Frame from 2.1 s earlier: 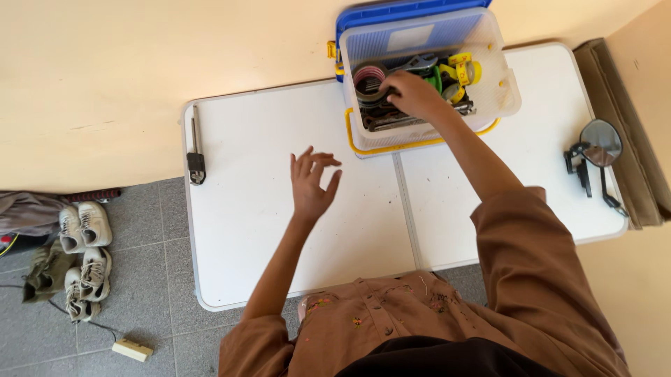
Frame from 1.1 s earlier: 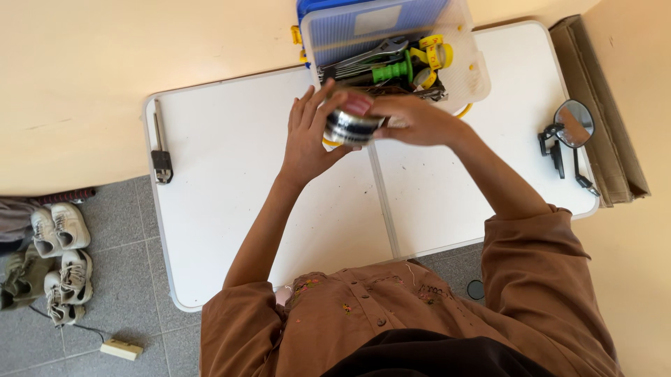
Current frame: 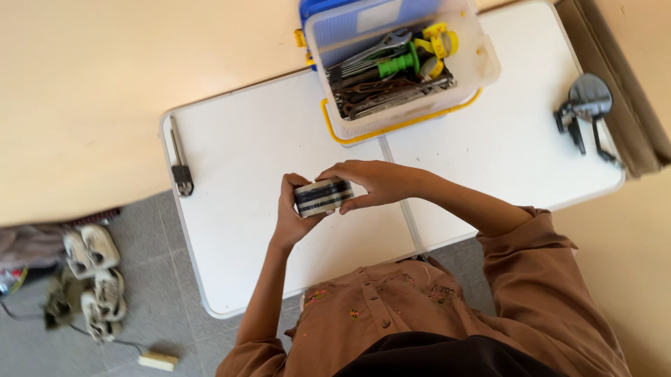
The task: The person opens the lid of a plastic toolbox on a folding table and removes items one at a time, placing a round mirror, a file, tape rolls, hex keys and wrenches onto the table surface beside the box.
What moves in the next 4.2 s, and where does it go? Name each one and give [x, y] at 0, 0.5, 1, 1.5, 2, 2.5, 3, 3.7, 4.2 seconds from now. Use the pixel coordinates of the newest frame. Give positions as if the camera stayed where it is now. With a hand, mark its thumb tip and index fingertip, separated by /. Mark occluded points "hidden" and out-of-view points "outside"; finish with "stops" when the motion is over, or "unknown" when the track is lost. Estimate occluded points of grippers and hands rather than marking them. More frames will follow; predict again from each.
stack of wide dark tape rolls: [323, 196] [447, 152] [532, 39] [536, 7] outside [532, 8] stops
small yellow tape roll: [440, 44] [440, 44] [440, 44] [440, 44] [440, 44] [440, 44] [424, 49] [400, 55] [397, 52]
left hand: [332, 209]/[305, 187] [389, 183]/[375, 156] [431, 153]/[424, 144] [417, 145]/[414, 142] [408, 139]/[407, 138] [422, 94]/[424, 91] [400, 55]/[404, 50] [414, 55]/[401, 41] [412, 50]/[393, 43]
right hand: [342, 214]/[321, 180] [472, 174]/[457, 136] [538, 41]/[549, 16] [537, 8]/outside outside outside [439, 54]/[415, 38] [408, 40]/[406, 46] [416, 67]/[422, 49]

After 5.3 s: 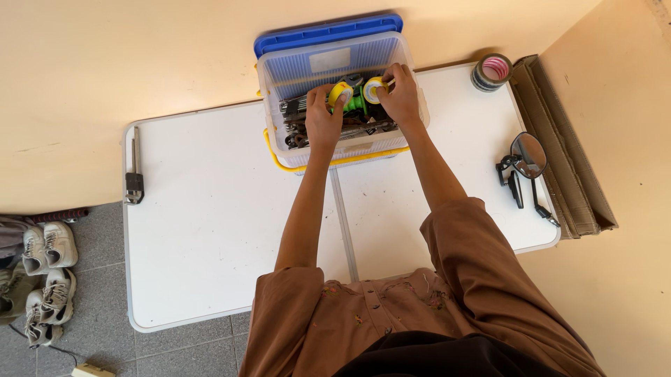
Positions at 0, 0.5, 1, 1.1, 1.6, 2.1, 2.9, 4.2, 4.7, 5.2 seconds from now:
small yellow tape roll: [340, 96] [339, 93] [344, 95] [344, 95] [348, 97] [418, 69] [507, 80] [510, 72] [509, 75] [507, 78]
small yellow tape roll: [374, 90] [354, 98] [356, 93] [356, 94] [355, 104] [423, 81] [510, 75] [517, 68] [517, 71] [514, 73]
left hand: [344, 95]/[335, 87] [336, 92]/[332, 80] [359, 107]/[342, 81] [359, 108]/[343, 82] [351, 115]/[334, 88] [352, 113]/[335, 84] [341, 100]/[340, 94] stops
right hand: [378, 87]/[385, 77] [364, 97]/[369, 85] [364, 91]/[366, 82] [364, 93]/[365, 84] [362, 105]/[357, 84] [428, 80]/[430, 60] [504, 66]/[504, 69] [493, 78]/[519, 55] [490, 79]/[523, 57] [489, 81]/[523, 60]

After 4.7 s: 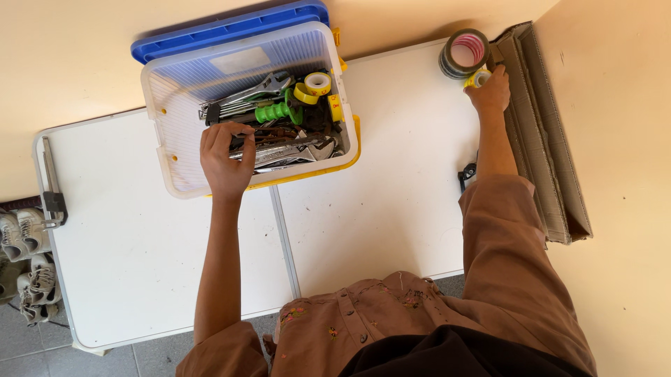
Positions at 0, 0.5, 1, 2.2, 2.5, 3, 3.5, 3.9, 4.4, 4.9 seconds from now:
small yellow tape roll: [473, 82] [470, 86] [468, 92] [460, 105] stops
small yellow tape roll: [481, 79] [478, 81] [475, 87] [467, 99] stops
small yellow tape roll: [318, 83] [318, 83] [318, 83] [287, 82] [277, 82] [256, 130] [257, 127] [260, 131] [256, 125] [257, 120]
small yellow tape roll: [335, 108] [335, 108] [335, 108] [335, 108] [335, 108] [335, 108] [327, 107] [320, 105] [311, 104] [288, 97]
left hand: [247, 135]/[247, 133] [247, 137]/[248, 135] [249, 137]/[248, 137] [252, 139]/[249, 134] [258, 139]/[239, 119] [271, 146]/[236, 116] [270, 146]/[236, 127] [271, 150]/[244, 139] [250, 134]/[241, 124] [250, 131]/[233, 120]
right hand: [454, 82]/[495, 55] [452, 85]/[495, 58] [441, 87]/[504, 52] [316, 88]/[310, 83] [277, 107]/[281, 91] [269, 107]/[276, 104] [333, 119]/[327, 98] [334, 107]/[329, 101] [312, 130]/[301, 82] [287, 123]/[284, 85]

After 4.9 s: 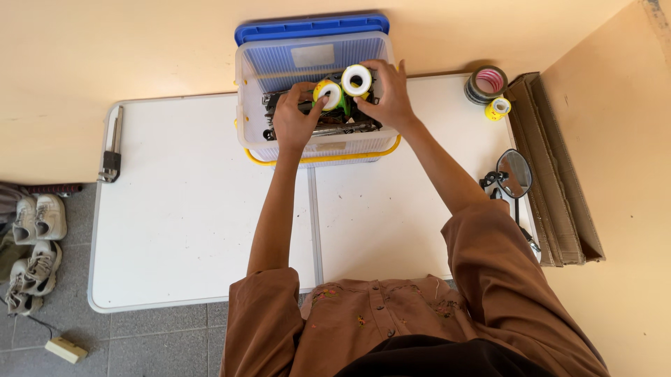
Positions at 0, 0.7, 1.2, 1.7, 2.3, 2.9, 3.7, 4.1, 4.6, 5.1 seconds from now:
small yellow tape roll: [327, 95] [318, 114] [317, 114] [321, 112] [318, 113] [487, 77] [503, 123] [498, 123] stops
small yellow tape roll: [356, 81] [325, 106] [331, 106] [334, 108] [331, 114] [498, 81] [508, 119] stops
left hand: [326, 99]/[313, 88] [310, 98]/[307, 99] [304, 99]/[309, 94] [315, 105]/[314, 95] [316, 111]/[312, 99] [313, 101]/[307, 96] [307, 100]/[297, 102] [311, 99]/[300, 102] [312, 100]/[302, 103] [317, 106]/[307, 107]
right hand: [355, 99]/[362, 64] [321, 129]/[326, 88] [320, 125]/[331, 88] [323, 127]/[332, 91] [316, 129]/[331, 96] [468, 80]/[500, 60] [478, 121]/[510, 104] [474, 126]/[509, 105] [474, 126]/[507, 108] [473, 115]/[525, 97]

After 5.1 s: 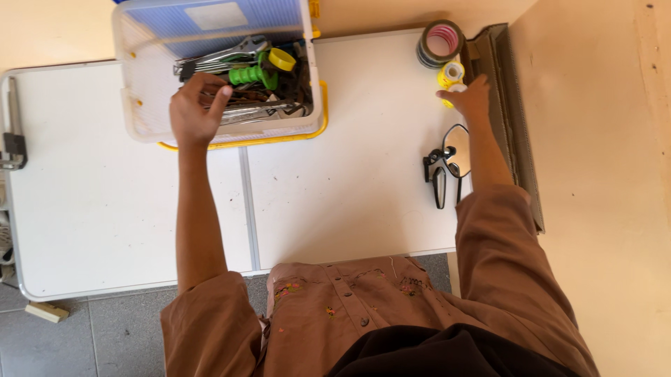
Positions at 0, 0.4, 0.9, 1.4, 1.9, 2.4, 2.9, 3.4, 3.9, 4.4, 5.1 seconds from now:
yellow plastic tape cover ring: [281, 59] [281, 59] [275, 57] [269, 56] [212, 78] [258, 78] [470, 70] [458, 85] stops
left hand: [231, 85]/[222, 86] [229, 84]/[221, 79] [204, 78]/[187, 65] [212, 83]/[202, 71] [222, 87]/[202, 63] [223, 90]/[195, 64] [262, 179]/[249, 172] [262, 185]/[261, 183] [269, 189]/[267, 186] [220, 133]/[214, 131] [188, 74]/[191, 68]
right hand: [424, 84]/[483, 60] [427, 37]/[440, 8] [254, 50]/[246, 40] [271, 50]/[263, 37] [217, 86]/[209, 70] [266, 99]/[271, 82] [456, 73]/[468, 67] [449, 85]/[454, 79] [440, 89]/[449, 77] [403, 62]/[403, 42] [262, 79]/[249, 55]

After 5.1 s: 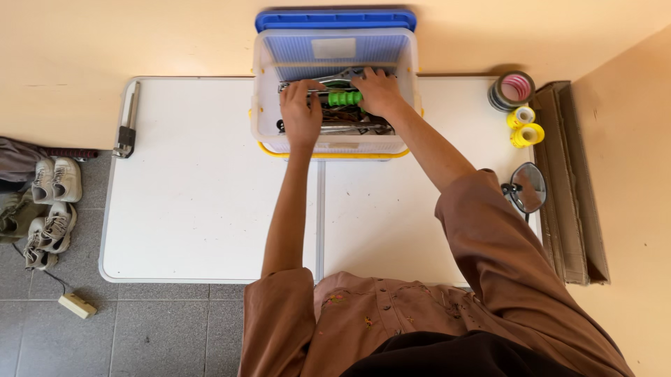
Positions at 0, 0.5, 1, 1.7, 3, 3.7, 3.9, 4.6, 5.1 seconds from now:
chisel with green handle: [342, 98] [339, 98] [341, 106] [411, 79] [459, 172] [487, 120] [491, 119] [496, 121] [499, 119]
left hand: [313, 93]/[319, 89] [317, 93]/[324, 88] [315, 91]/[318, 85] [348, 101]/[341, 103] [470, 146]/[462, 114] [367, 190]/[365, 171] [362, 192]/[360, 178] [372, 198]/[372, 185] [370, 203]/[369, 190]
right hand: [360, 106]/[352, 85] [363, 94]/[354, 97] [338, 99]/[336, 91] [427, 52]/[424, 57] [453, 185]/[444, 165] [468, 120]/[487, 113] [473, 119]/[493, 112] [480, 116]/[497, 111] [483, 116]/[500, 112]

